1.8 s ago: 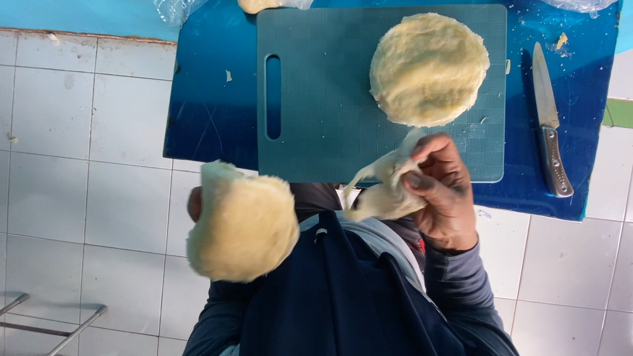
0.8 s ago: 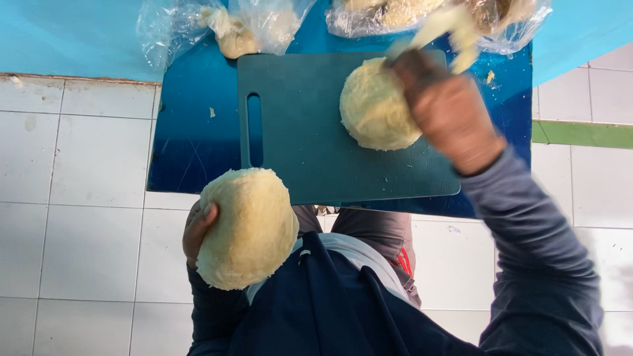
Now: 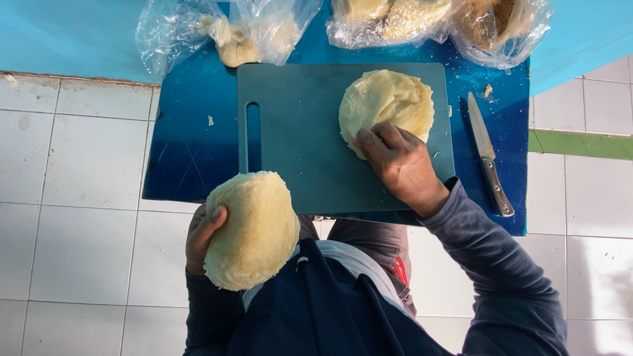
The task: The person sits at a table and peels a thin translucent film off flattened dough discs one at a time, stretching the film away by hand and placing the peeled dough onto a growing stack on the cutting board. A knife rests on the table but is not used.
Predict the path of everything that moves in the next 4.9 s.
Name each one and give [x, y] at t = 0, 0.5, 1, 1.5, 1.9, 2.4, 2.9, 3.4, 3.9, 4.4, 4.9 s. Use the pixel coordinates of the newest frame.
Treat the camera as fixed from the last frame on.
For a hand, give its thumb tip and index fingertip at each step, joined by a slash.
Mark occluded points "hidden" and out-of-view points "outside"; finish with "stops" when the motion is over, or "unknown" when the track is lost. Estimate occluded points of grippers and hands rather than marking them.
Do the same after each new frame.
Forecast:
bunch of thin dough wrappers: [251, 230] [254, 230] [300, 173] [313, 174] [317, 184] [321, 184] [318, 187] [316, 188] [330, 187] [305, 185] [308, 166]
left hand: [226, 204]/[252, 188] [234, 204]/[256, 189] [285, 184]/[288, 160] [292, 183]/[309, 174] [294, 194]/[300, 199] [325, 214]/[324, 210] [326, 220]/[321, 210] [325, 227]/[317, 218] [337, 248]/[333, 242] [280, 181]/[282, 172] [302, 201]/[299, 191]
right hand: [360, 146]/[361, 132] [413, 112]/[405, 106] [366, 151]/[361, 133] [326, 214]/[333, 187] [327, 227]/[334, 204] [333, 238]/[343, 211] [341, 229]/[343, 220] [339, 228]/[335, 225] [334, 243]/[356, 202] [325, 207]/[329, 206] [307, 218]/[322, 194]

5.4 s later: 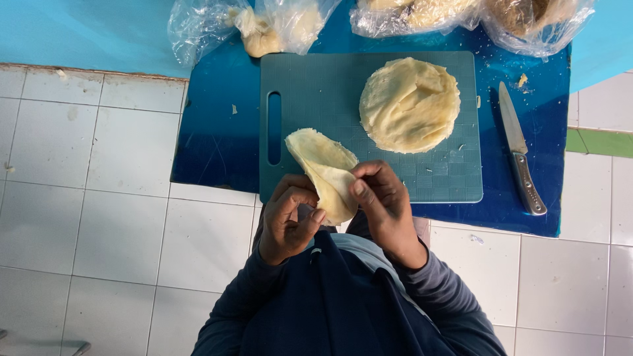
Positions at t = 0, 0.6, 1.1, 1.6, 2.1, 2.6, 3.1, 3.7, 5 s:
bunch of thin dough wrappers: [322, 170] [320, 176] [324, 188] [311, 194] [303, 187] [295, 181] [298, 182] [335, 160] [318, 168]
thin round dough wrapper: hidden hidden [348, 183] [363, 188] [400, 189] [537, 19] [410, 99] [408, 104] [408, 104]
left hand: [322, 210]/[317, 201] [316, 204]/[302, 184] [313, 201]/[301, 185] [285, 190]/[297, 180] [257, 176]/[273, 162] [260, 172]/[271, 156] [264, 173]/[275, 156] [319, 184]/[328, 163] [309, 192]/[299, 171]
right hand: [354, 183]/[353, 176] [326, 197]/[331, 192] [343, 197]/[351, 170] [381, 171]/[378, 172] [457, 169]/[445, 159] [506, 63]/[514, 45] [372, 132]/[378, 112] [326, 210]/[345, 176] [330, 206]/[325, 200]

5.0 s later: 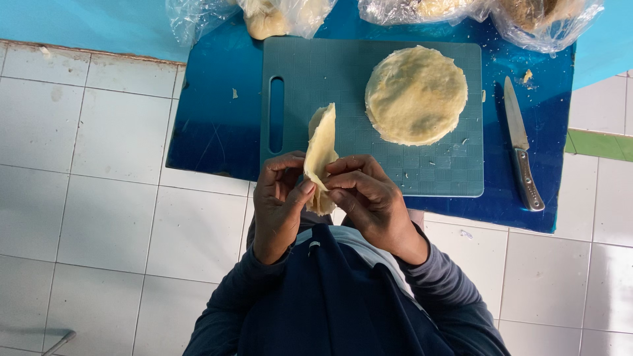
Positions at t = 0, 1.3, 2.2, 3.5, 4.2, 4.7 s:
bunch of thin dough wrappers: [320, 158] [312, 157] [312, 152] [313, 154] [305, 161] [303, 164]
left hand: [310, 182]/[300, 160] [321, 198]/[313, 181] [319, 198]/[311, 183] [317, 198]/[311, 186] [308, 182]/[290, 179] [301, 180]/[277, 171]
right hand: [331, 197]/[327, 190] [333, 191]/[330, 193] [335, 207]/[332, 195] [322, 213]/[333, 183] [334, 179]/[330, 169] [336, 175]/[336, 165]

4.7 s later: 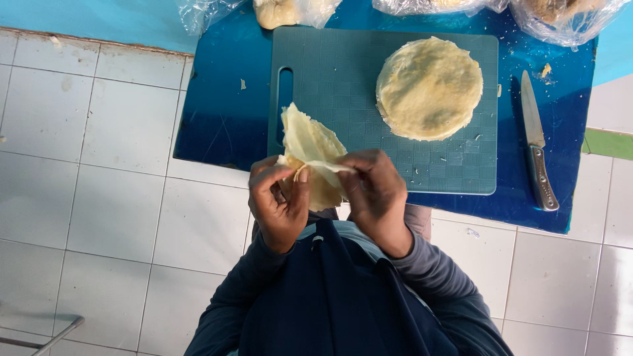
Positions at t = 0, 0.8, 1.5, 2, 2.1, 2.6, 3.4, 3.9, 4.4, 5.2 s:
bunch of thin dough wrappers: [311, 158] [310, 162] [301, 169] [310, 189] [312, 192] [306, 193] [283, 187] [279, 190] [295, 179] [329, 154]
thin round dough wrapper: hidden [323, 158] [324, 163] [357, 176] [360, 178] [387, 183] [610, 97] [436, 78] [432, 80] [430, 86]
left hand: [308, 174]/[284, 164] [310, 181]/[286, 155] [305, 177]/[287, 153] [288, 175]/[295, 163] [286, 177]/[293, 165] [264, 175]/[279, 161] [254, 161]/[266, 150] [250, 164]/[260, 155] [261, 160]/[274, 145] [307, 173]/[317, 136]
right hand: [344, 170]/[344, 160] [325, 170]/[331, 162] [332, 176]/[330, 161] [393, 148]/[388, 152] [400, 149]/[394, 152] [452, 155]/[437, 149] outside [401, 108]/[403, 95] [378, 137]/[392, 110] [344, 187]/[349, 177]

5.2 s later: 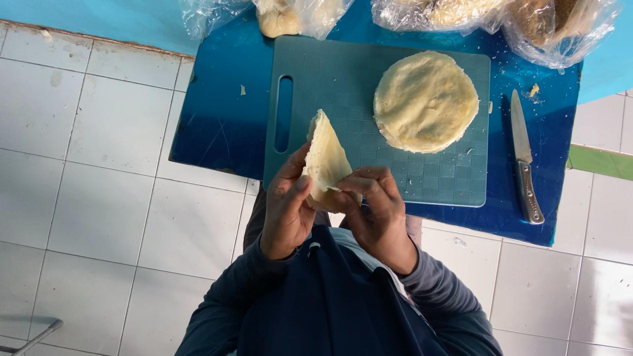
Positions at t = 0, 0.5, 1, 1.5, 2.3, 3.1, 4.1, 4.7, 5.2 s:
bunch of thin dough wrappers: [325, 162] [321, 172] [312, 186] [281, 187] [278, 188] [320, 169] [332, 170] [332, 163] [326, 168]
thin round dough wrapper: hidden [348, 186] [358, 179] [409, 185] [429, 96] stops
left hand: [303, 180]/[313, 144] [321, 179]/[318, 156] [299, 182]/[299, 166] [255, 169]/[264, 159] [253, 170]/[258, 162] [290, 163]/[293, 143] [304, 161]/[307, 138] [310, 163]/[316, 138] [324, 183]/[317, 151]
right hand: [340, 195]/[345, 185] [358, 181]/[351, 170] [377, 173]/[376, 169] [424, 168]/[427, 156] [399, 130]/[409, 108] [475, 105]/[482, 109] [462, 105]/[475, 114] [344, 201]/[356, 180] [356, 191]/[357, 184]

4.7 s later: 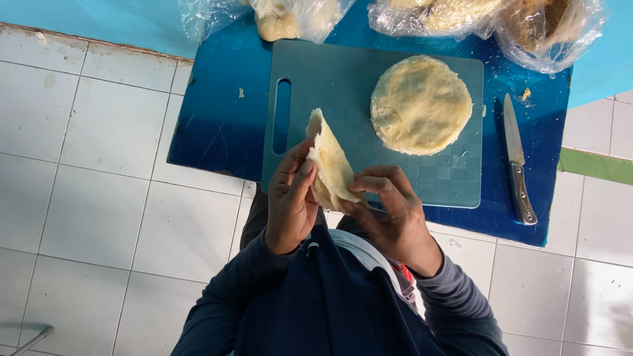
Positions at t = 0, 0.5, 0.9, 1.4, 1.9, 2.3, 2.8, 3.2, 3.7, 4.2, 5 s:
bunch of thin dough wrappers: [329, 165] [324, 170] [327, 171] [329, 172] [314, 183] [307, 164] [323, 153] [305, 152] [297, 154] stops
thin round dough wrapper: hidden hidden hidden hidden [357, 176] [393, 171] [427, 164] [490, 178] [401, 187] [372, 172] [355, 203]
left hand: [308, 165]/[313, 141] [322, 185]/[315, 153] [320, 190]/[317, 169] [317, 195]/[316, 182] [300, 190]/[295, 179] [270, 163]/[268, 153] [276, 155]/[276, 150] [273, 148]/[273, 134] [322, 196]/[336, 165] [330, 192]/[329, 167] [335, 199]/[339, 192]
right hand: [342, 203]/[354, 182] [354, 193]/[354, 185] [337, 218]/[348, 195] [327, 216]/[340, 188] [379, 167]/[374, 159] [436, 163]/[432, 159] [484, 166]/[477, 160] [535, 169]/[531, 154] [453, 186]/[448, 168] [422, 171]/[417, 159] [366, 173]/[367, 163]

